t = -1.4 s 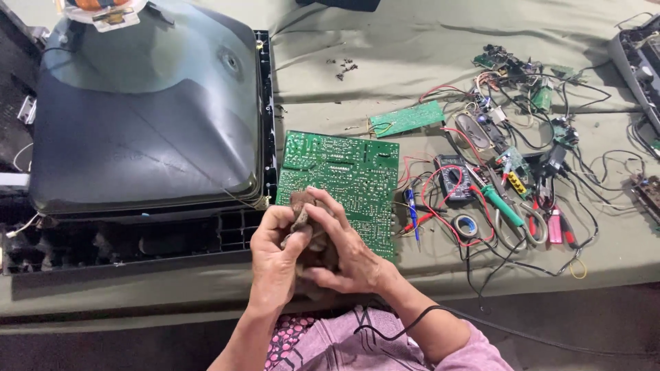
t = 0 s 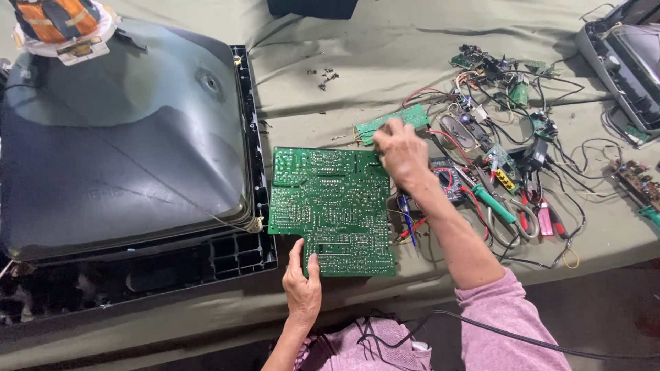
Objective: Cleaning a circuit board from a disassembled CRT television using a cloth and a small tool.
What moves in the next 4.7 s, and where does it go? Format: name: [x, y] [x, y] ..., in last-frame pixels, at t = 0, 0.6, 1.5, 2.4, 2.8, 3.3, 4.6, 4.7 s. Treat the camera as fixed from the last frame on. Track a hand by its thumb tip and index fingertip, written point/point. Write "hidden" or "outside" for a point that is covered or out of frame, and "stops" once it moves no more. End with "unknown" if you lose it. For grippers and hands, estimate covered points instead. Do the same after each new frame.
brown cloth rag: [388, 137] [367, 146] [391, 157] [404, 164] [396, 165] [384, 159] [334, 148] [333, 151]
right hand: [380, 147]/[380, 143] [360, 155]/[364, 149] [387, 174]/[385, 163] [403, 164]/[400, 140] [399, 169]/[391, 155] [384, 161]/[373, 143] [335, 147]/[324, 132] [334, 151]/[326, 138]

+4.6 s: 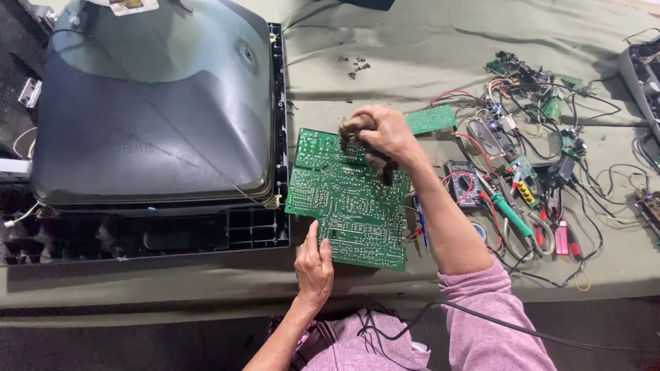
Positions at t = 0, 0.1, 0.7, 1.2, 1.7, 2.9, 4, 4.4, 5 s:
brown cloth rag: [361, 136] [359, 139] [348, 127] [334, 133] [311, 132] [350, 184] [367, 226] [368, 236] [368, 237]
left hand: [325, 242]/[317, 221] [325, 242]/[317, 221] [324, 241]/[313, 222] [325, 242]/[314, 222] [325, 241]/[314, 222] [324, 242]/[316, 223] [336, 259]/[313, 227] [356, 252]/[340, 226] [350, 236]/[342, 245]
right hand: [362, 135]/[354, 119] [361, 140]/[354, 126] [347, 123]/[341, 112] [331, 133]/[324, 123] [296, 133]/[293, 126] [353, 186]/[346, 173] [361, 232]/[350, 213] [362, 242]/[354, 216] [366, 241]/[371, 215]

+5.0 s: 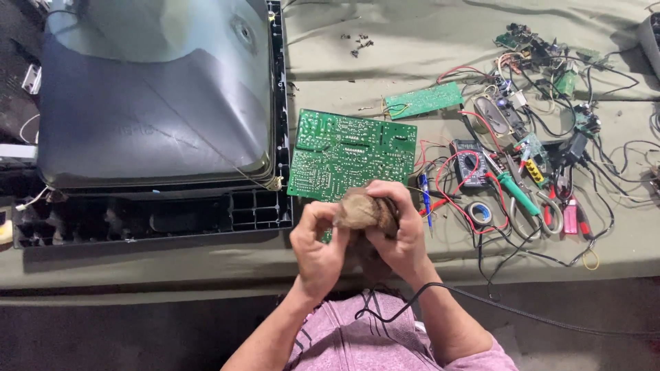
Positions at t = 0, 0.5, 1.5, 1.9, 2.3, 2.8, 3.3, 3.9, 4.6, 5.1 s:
brown cloth rag: [366, 214] [362, 218] [351, 231] [453, 192] [415, 181] [423, 175] [424, 168] [421, 176] [398, 186] [396, 189]
left hand: [348, 213]/[340, 223] [334, 208]/[340, 201] [345, 229]/[348, 217] [327, 235]/[314, 213] [316, 221]/[317, 208] [321, 219]/[325, 210] stops
right hand: [364, 218]/[369, 192] [373, 222]/[362, 203] [346, 239]/[344, 210] [448, 197]/[448, 176] [413, 192]/[411, 172] [419, 184]/[417, 167] [418, 176]/[421, 156] [416, 171]/[423, 148] [396, 199]/[397, 177] [394, 199]/[392, 179]

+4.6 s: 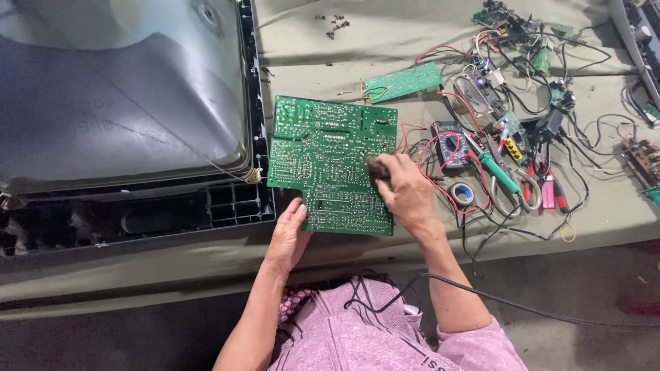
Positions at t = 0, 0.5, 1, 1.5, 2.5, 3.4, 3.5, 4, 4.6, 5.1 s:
brown cloth rag: [379, 171] [378, 174] [365, 183] [364, 175] [359, 181] [337, 154] [339, 149] [306, 162] [314, 147] [318, 143]
right hand: [378, 184]/[378, 162] [376, 185]/[373, 164] [368, 193]/[362, 173] [361, 187]/[363, 158] [371, 194]/[364, 176] [347, 163]/[334, 144] [348, 162]/[337, 130] [316, 160]/[312, 155] [321, 153]/[317, 148] [326, 158]/[321, 141]

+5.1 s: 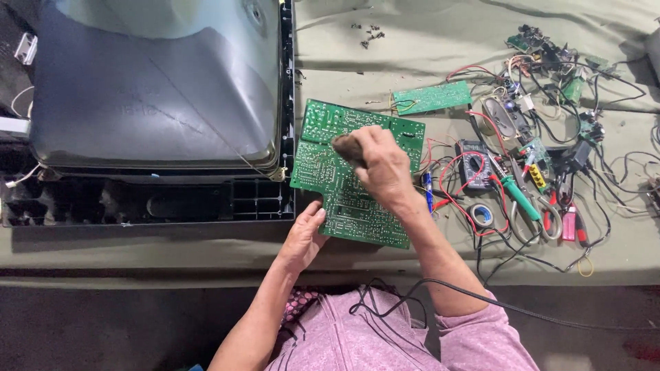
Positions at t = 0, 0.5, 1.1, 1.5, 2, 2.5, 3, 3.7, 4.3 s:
large green circuit board: [358, 173] [358, 173] [364, 173] [363, 171] [370, 167] [354, 158] stops
brown cloth rag: [350, 149] [377, 147] [428, 170] [422, 166] [432, 166] [415, 155] [426, 153] [369, 180] [384, 175]
left hand: [324, 211]/[329, 199] [326, 206]/[332, 193] [334, 223]/[333, 201] [332, 220]/[329, 200] [339, 217]/[335, 197] [326, 210]/[322, 190] [327, 210]/[324, 190] [331, 207]/[329, 183] [333, 205]/[330, 181]
right hand: [355, 164]/[354, 148] [373, 158]/[374, 135] [423, 153]/[436, 140] [416, 144]/[431, 132] [425, 145]/[443, 136] [412, 138]/[430, 130] [422, 138]/[441, 128] [378, 192]/[370, 176] [392, 188]/[387, 170]

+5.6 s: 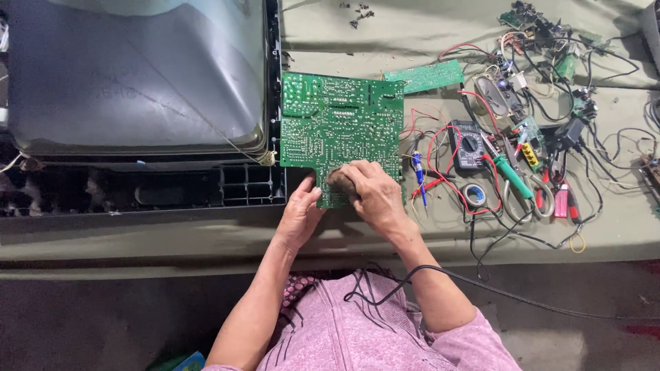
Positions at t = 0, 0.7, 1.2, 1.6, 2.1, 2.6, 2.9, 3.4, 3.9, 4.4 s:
brown cloth rag: [342, 181] [346, 183] [427, 178] [416, 174] [415, 181] [360, 182] [353, 198] [320, 205] [322, 238] [314, 254]
left hand: [322, 190]/[321, 167] [323, 188]/[322, 166] [324, 188]/[322, 166] [324, 186]/[322, 163] [317, 208]/[314, 185] [366, 201]/[350, 163] [347, 206]/[329, 165] [320, 208]/[305, 162] [308, 226]/[308, 204] [282, 220]/[313, 199]
right hand: [352, 192]/[343, 173] [354, 193]/[345, 177] [427, 187]/[427, 161] [413, 176]/[419, 150] [408, 174]/[424, 133] [361, 178]/[362, 164] [352, 188]/[346, 172] [360, 192]/[345, 172] [333, 218]/[328, 209] [329, 225]/[321, 212]

